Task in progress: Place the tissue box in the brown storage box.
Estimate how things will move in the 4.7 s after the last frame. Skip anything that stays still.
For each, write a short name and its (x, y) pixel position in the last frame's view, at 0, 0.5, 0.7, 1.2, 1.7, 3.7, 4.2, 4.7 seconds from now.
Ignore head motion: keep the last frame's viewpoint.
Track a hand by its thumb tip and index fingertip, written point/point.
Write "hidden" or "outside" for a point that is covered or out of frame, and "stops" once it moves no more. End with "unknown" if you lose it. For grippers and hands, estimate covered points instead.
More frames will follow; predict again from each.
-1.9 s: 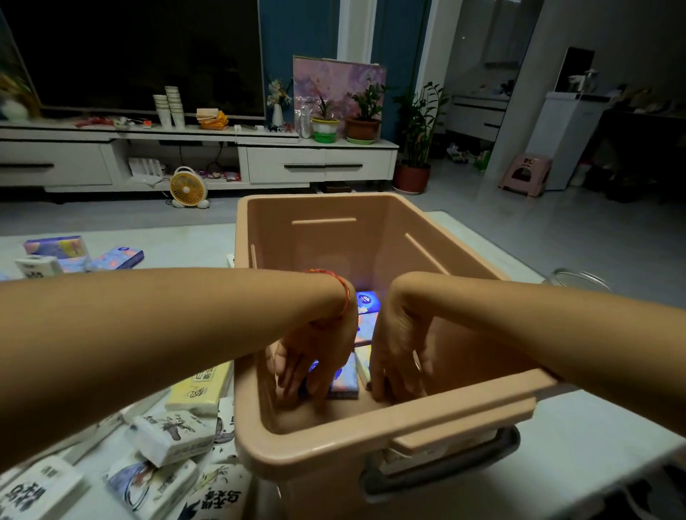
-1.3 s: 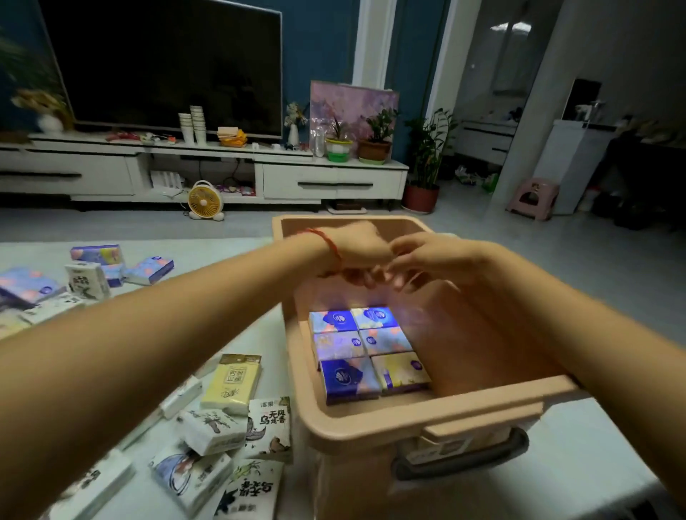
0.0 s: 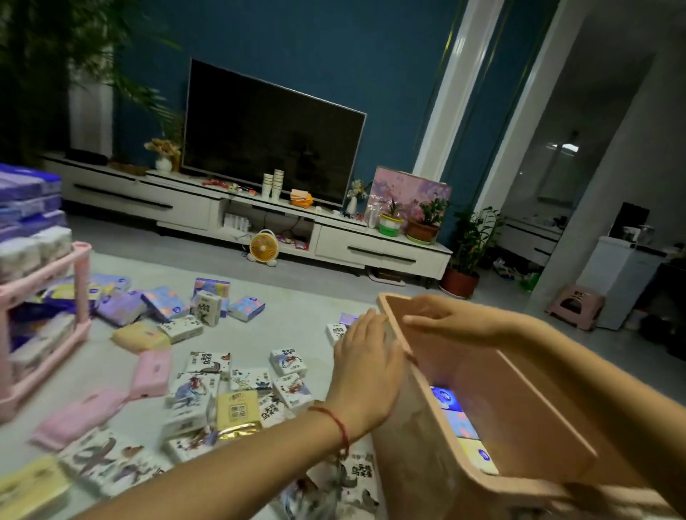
dark blue Vinda tissue pack: hidden (350, 335) (350, 335) (311, 364) (273, 337) hidden hidden (485, 471)
light blue floral tissue pack: hidden hidden hidden (331, 379) (303, 384) hidden hidden hidden
left hand: (383, 332)/(375, 301) (243, 335)/(243, 315) (269, 324)/(271, 305) (261, 345)/(274, 333) (303, 362)/(294, 330) unknown
right hand: (395, 315)/(391, 305) (293, 320)/(307, 303) (334, 345)/(352, 318) (305, 349)/(319, 343) (286, 320)/(276, 340) unknown

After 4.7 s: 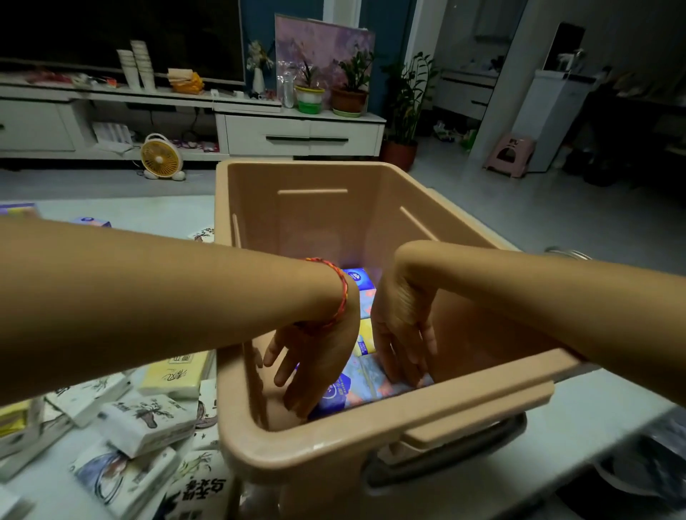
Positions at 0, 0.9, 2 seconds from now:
light blue floral tissue pack: (91, 223) (91, 223) (86, 253)
left hand: (309, 390)/(292, 399) outside outside

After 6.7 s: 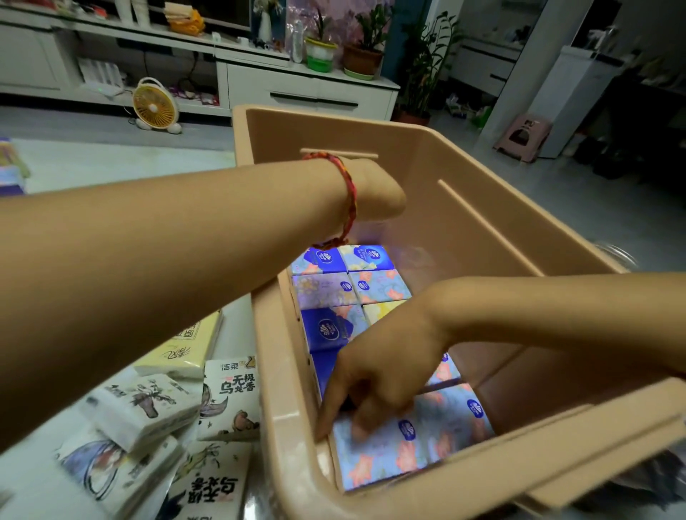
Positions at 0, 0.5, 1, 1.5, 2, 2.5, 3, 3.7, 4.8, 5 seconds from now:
lilac floral tissue pack: hidden hidden outside outside outside outside outside (329, 258) (329, 248) (333, 249)
pastel blue tissue pack: hidden hidden outside outside outside outside (31, 18) (377, 248) (365, 248) (360, 247)

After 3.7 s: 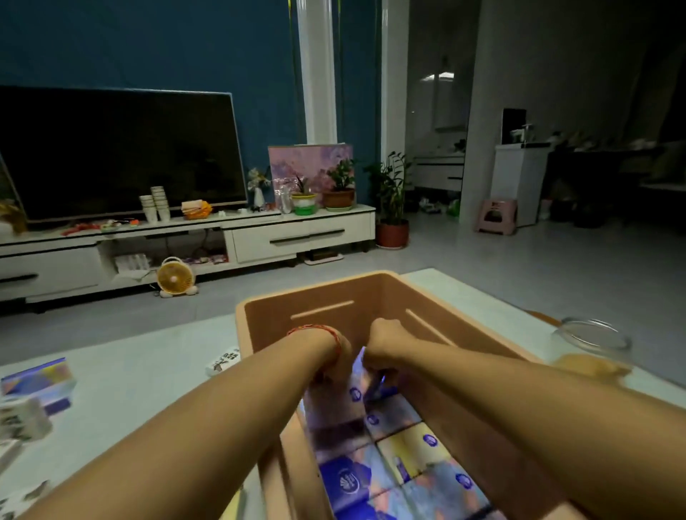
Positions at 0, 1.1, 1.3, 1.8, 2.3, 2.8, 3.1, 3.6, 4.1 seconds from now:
lilac tissue pack: (252, 337) (252, 337) (252, 337) (252, 337) (252, 337) (252, 337) (225, 358) (79, 392) outside
blue floral Vinda tissue pack: (266, 345) (266, 345) (266, 345) (266, 345) (266, 345) (283, 337) (254, 364) (156, 456) (175, 450)
left hand: (333, 384)/(327, 386) (319, 392)/(308, 397) (321, 403)/(310, 416) (220, 247)/(235, 250) (13, 457)/(46, 437) (125, 432)/(148, 408) (112, 435)/(133, 412) (70, 384)/(112, 390) outside
right hand: (371, 363)/(377, 367) (381, 383)/(380, 389) (380, 391)/(381, 395) (363, 341)/(355, 351) (101, 328)/(106, 331) (231, 341)/(264, 329) (203, 365)/(233, 352) (50, 415)/(73, 365) (182, 450)/(205, 417)

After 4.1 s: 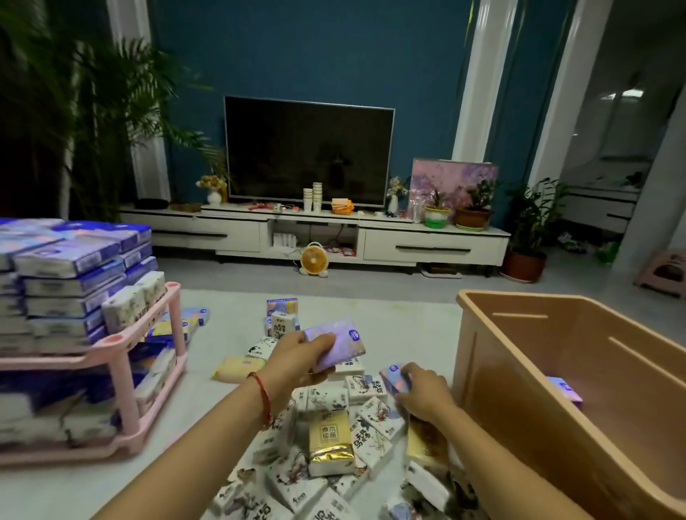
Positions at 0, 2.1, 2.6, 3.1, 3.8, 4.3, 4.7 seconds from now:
lilac tissue pack: (336, 343) hidden hidden hidden (527, 412) stops
blue floral Vinda tissue pack: (396, 380) (588, 419) stops
right hand: (393, 382)/(403, 367) (588, 413)/(579, 418) (591, 415)/(567, 418) unknown

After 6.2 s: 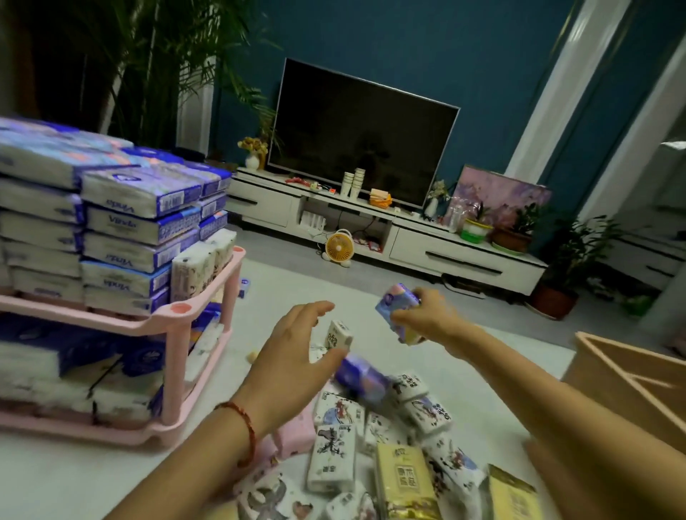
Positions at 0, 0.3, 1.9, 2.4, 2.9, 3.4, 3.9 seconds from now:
brown plastic storage box: (616, 418) (616, 418) (616, 418) (616, 418) (616, 418) outside outside
blue and yellow pastel tissue pack: (400, 313) (478, 383) outside outside outside outside hidden
dark blue Vinda tissue pack: (361, 378) (292, 426) outside outside outside outside hidden
left hand: (358, 340)/(349, 295) (410, 440)/(383, 376) outside unknown
right hand: (393, 329)/(400, 313) (473, 390)/(472, 374) outside outside outside outside outside

